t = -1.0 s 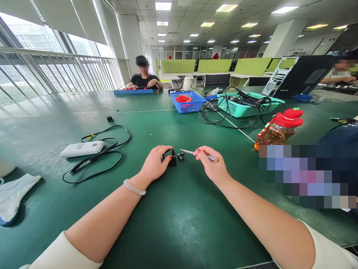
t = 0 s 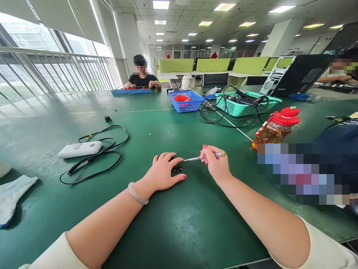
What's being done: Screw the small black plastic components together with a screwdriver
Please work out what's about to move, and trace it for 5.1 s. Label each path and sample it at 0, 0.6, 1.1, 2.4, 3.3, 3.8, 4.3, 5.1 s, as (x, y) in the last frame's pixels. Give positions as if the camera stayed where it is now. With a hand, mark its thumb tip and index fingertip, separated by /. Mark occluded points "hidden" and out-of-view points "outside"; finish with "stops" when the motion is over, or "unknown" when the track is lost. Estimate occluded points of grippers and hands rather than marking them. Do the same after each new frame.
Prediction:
silver precision screwdriver: (204, 157) (201, 158) (200, 159) (198, 161) stops
square black plastic housing: (148, 178) (122, 198) (92, 192) (95, 190) (95, 188) stops
small black plastic component: (177, 170) (131, 178) (84, 186) hidden hidden hidden hidden hidden
left hand: (184, 176)/(184, 160) (125, 200)/(133, 193) (80, 185)/(88, 176) (90, 188)/(99, 180) (90, 195)/(97, 179) (90, 194)/(98, 177) (88, 193)/(97, 176) (89, 193)/(96, 179)
right hand: (203, 145)/(203, 161) (197, 149)/(199, 163) (196, 150)/(199, 164) (193, 153)/(196, 165) stops

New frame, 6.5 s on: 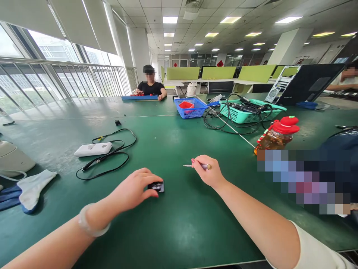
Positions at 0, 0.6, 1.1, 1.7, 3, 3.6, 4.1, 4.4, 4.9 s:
silver precision screwdriver: (197, 166) (189, 168) (186, 170) hidden (189, 178) stops
square black plastic housing: (157, 187) (175, 174) (175, 170) hidden (178, 174) stops
white power bank: (93, 149) (93, 149) (93, 149) hidden (96, 162) (96, 162) (104, 162) (106, 162) (100, 161)
black cable with yellow tag: (110, 153) (110, 153) (110, 153) (110, 153) (114, 159) (117, 159) (127, 160) stops
left hand: (158, 193)/(162, 183) (177, 178)/(180, 169) (177, 175)/(177, 168) unknown
right hand: (193, 160)/(195, 171) (183, 171)/(185, 172) (176, 190)/(184, 174) (166, 177)/(169, 176) (114, 164)/(115, 165) (120, 150)/(125, 153) (124, 148)/(132, 148) (125, 148)/(133, 149) (122, 149)/(129, 148)

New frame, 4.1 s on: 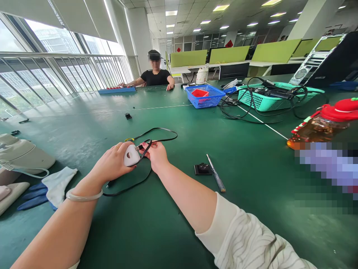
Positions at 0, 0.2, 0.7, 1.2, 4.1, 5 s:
white power bank: (124, 158) (126, 159) (121, 159) (109, 149) (112, 147) (112, 147)
black cable with yellow tag: (145, 155) (147, 156) (146, 156) (134, 149) (136, 144) (136, 144)
left hand: (135, 165)/(134, 145) (136, 165)/(136, 147) (135, 162)/(135, 145) (124, 150)/(121, 131) (198, 159)/(196, 136) (197, 172)/(202, 161)
right hand: (142, 143)/(149, 143) (143, 143)/(150, 143) (139, 144)/(146, 142) (142, 159)/(134, 157) (238, 147)/(229, 150) (217, 179)/(213, 182)

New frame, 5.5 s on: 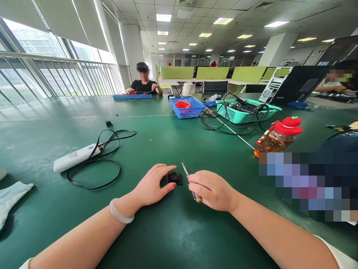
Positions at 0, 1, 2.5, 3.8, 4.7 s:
silver precision screwdriver: (191, 183) (190, 182) (195, 182) (200, 170) (200, 169)
left hand: (174, 183)/(176, 167) (100, 155)/(79, 151) (91, 150)/(78, 146) (175, 180)/(178, 174) (175, 180)/(178, 174)
right hand: (196, 186)/(188, 191) (196, 183)/(189, 188) (197, 183)/(193, 187) (207, 176)/(208, 175) (207, 174)/(209, 169)

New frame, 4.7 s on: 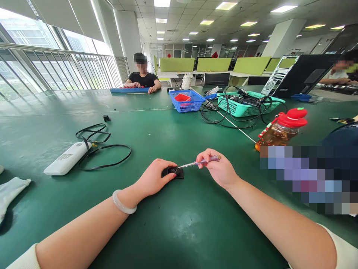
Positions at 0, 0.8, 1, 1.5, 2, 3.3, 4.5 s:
right hand: (206, 167)/(208, 162) (201, 154)/(202, 154) (202, 154)/(203, 153) (202, 153)/(204, 153) (203, 154)/(204, 154) (200, 153)/(201, 154) (200, 152)/(200, 156)

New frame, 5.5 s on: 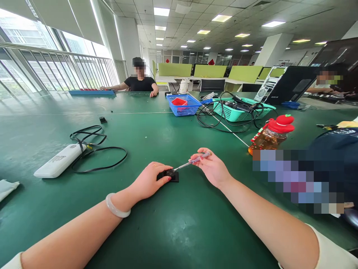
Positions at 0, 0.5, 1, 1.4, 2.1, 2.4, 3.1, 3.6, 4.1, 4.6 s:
silver precision screwdriver: (192, 161) (193, 162) (194, 162) (193, 163) (192, 181) (190, 184) (186, 190) (182, 191) (187, 187) (190, 176)
right hand: (199, 156)/(200, 152) (199, 158)/(200, 155) (199, 157)/(201, 156) (198, 159)/(198, 158) (190, 183)/(186, 187) (188, 188)/(184, 192) (181, 198)/(181, 198) (177, 200)/(180, 201) (182, 194)/(180, 193) (189, 177)/(185, 179)

